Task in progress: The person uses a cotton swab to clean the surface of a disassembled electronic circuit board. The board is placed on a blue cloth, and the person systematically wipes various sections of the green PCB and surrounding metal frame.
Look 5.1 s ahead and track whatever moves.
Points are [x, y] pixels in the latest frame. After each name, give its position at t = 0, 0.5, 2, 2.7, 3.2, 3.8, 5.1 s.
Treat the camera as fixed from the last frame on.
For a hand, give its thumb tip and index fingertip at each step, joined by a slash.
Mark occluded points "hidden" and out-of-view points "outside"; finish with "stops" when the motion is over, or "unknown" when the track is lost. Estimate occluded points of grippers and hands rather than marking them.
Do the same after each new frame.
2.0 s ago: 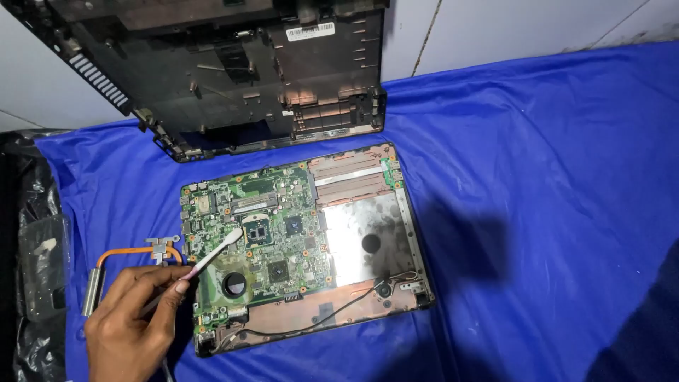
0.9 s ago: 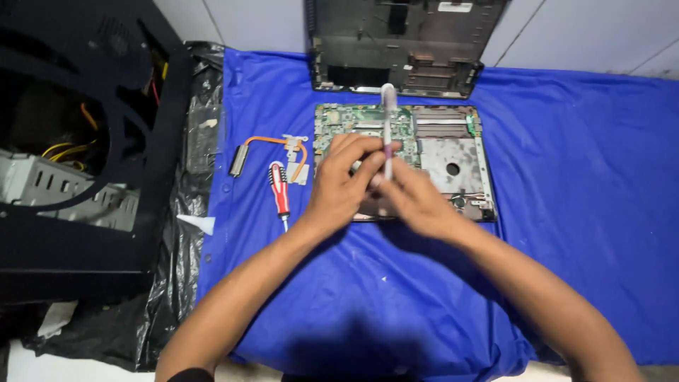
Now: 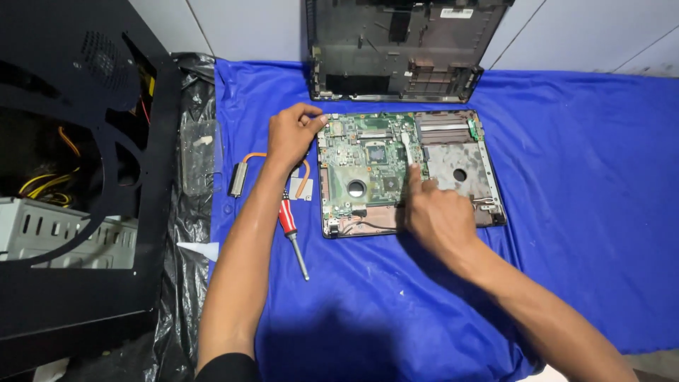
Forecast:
white and pink toothbrush: [413, 173] [461, 141] [441, 195] [455, 183] [471, 159] [403, 153] [361, 139]
left hand: [324, 121]/[320, 114] [323, 123]/[320, 116] [339, 134]/[332, 110] [332, 133]/[328, 115] [334, 125]/[327, 117] [324, 123]/[329, 116] [323, 123]/[330, 115]
right hand: [419, 201]/[417, 166] [477, 154]/[462, 146] [458, 167]/[472, 186] [467, 159]/[482, 177] [473, 149]/[484, 157] [415, 176]/[404, 159] [377, 151]/[363, 135]

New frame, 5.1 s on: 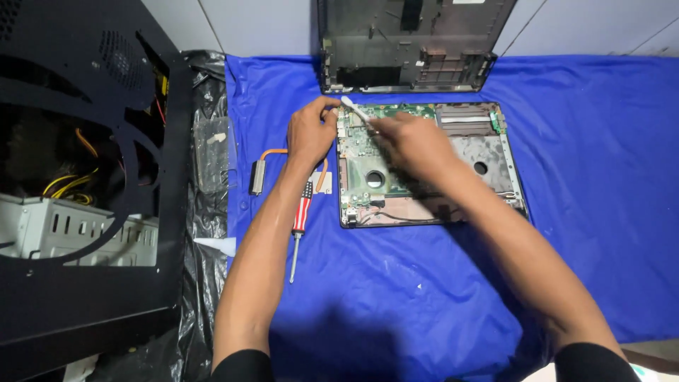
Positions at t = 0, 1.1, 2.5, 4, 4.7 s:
white and pink toothbrush: [375, 127] [474, 134] [470, 162] [464, 173] [455, 179]
right hand: [390, 139]/[376, 123] [488, 141]/[484, 135] [464, 153]/[484, 160] [481, 156]/[490, 164] [475, 160]/[485, 167]

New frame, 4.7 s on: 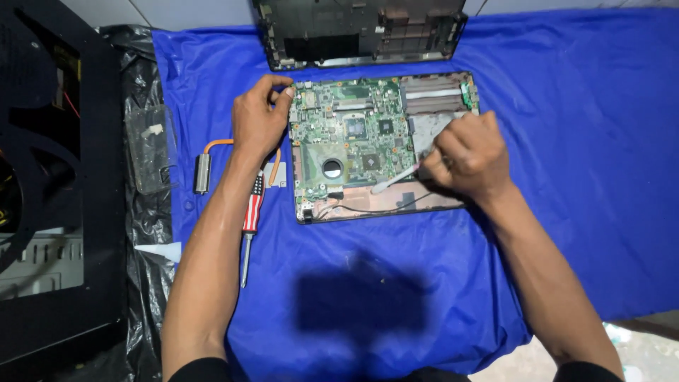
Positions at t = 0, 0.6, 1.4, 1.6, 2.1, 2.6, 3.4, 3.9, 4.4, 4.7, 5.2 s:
white and pink toothbrush: [420, 164] [437, 153] [437, 153] [446, 140] [449, 142] [452, 130] [444, 122] [442, 126] [433, 116] [437, 106] [418, 115]
right hand: [441, 142]/[453, 150] [454, 134]/[463, 141] [453, 124]/[466, 137] [461, 114]/[474, 129] [453, 116]/[463, 125] [460, 111]/[468, 120] [448, 113]/[466, 118] [445, 123]/[462, 125] [446, 120]/[446, 111] [455, 124]/[444, 111] [432, 138]/[426, 126]

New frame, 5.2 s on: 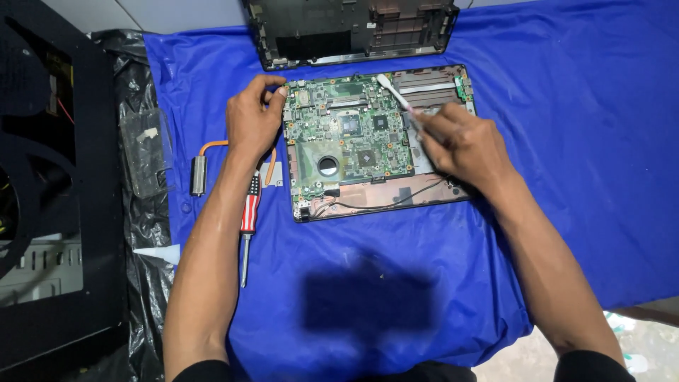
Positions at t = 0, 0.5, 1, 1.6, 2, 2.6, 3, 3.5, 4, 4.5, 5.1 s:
white and pink toothbrush: [411, 110] [408, 117] [421, 90] [421, 102] [407, 109] [390, 119] [376, 116] [376, 139] [393, 111] [369, 112] [364, 91]
right hand: [425, 133]/[419, 121] [413, 140]/[407, 125] [441, 114]/[422, 97] [457, 113]/[426, 100] [439, 116]/[413, 106] [408, 152]/[391, 119] [380, 153]/[381, 119] [380, 170]/[380, 134] [401, 150]/[395, 115] [403, 128]/[375, 110] [396, 96]/[366, 91]

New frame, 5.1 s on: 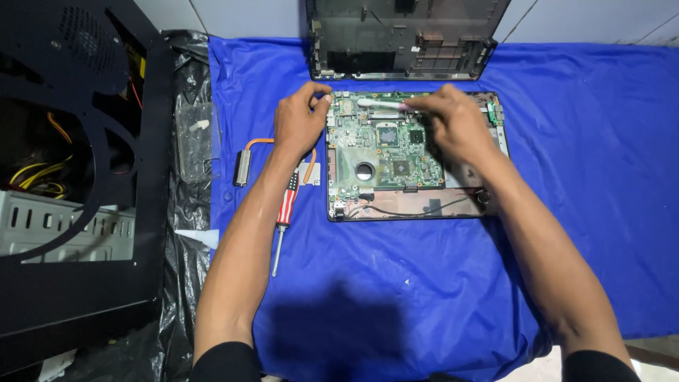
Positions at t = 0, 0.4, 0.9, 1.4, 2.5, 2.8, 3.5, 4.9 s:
white and pink toothbrush: [404, 107] [379, 106] [375, 106] [374, 132] [380, 135] [367, 135] [410, 147] [457, 165]
right hand: [434, 114]/[407, 108] [404, 112]/[379, 105] [392, 119]/[375, 110] [399, 146]/[376, 133] [405, 146]/[382, 138] [391, 144]/[369, 138] [421, 147]/[417, 144] [468, 144]/[480, 157]

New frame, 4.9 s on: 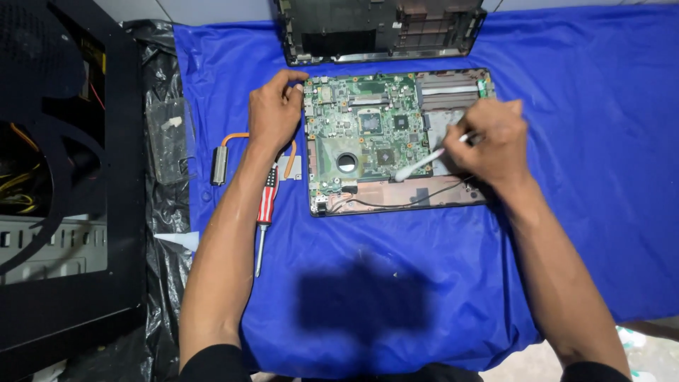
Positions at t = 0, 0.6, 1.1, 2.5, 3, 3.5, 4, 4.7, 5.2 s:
white and pink toothbrush: [443, 150] [429, 163] [451, 149] [452, 136] [456, 133] [455, 133] [452, 132] [448, 110] [438, 107]
right hand: [455, 127]/[467, 141] [445, 131]/[464, 148] [454, 124]/[471, 138] [464, 109]/[484, 127] [472, 102]/[490, 125] [469, 101]/[490, 126] [465, 103]/[484, 124] [452, 113]/[460, 106] [447, 132]/[445, 124]

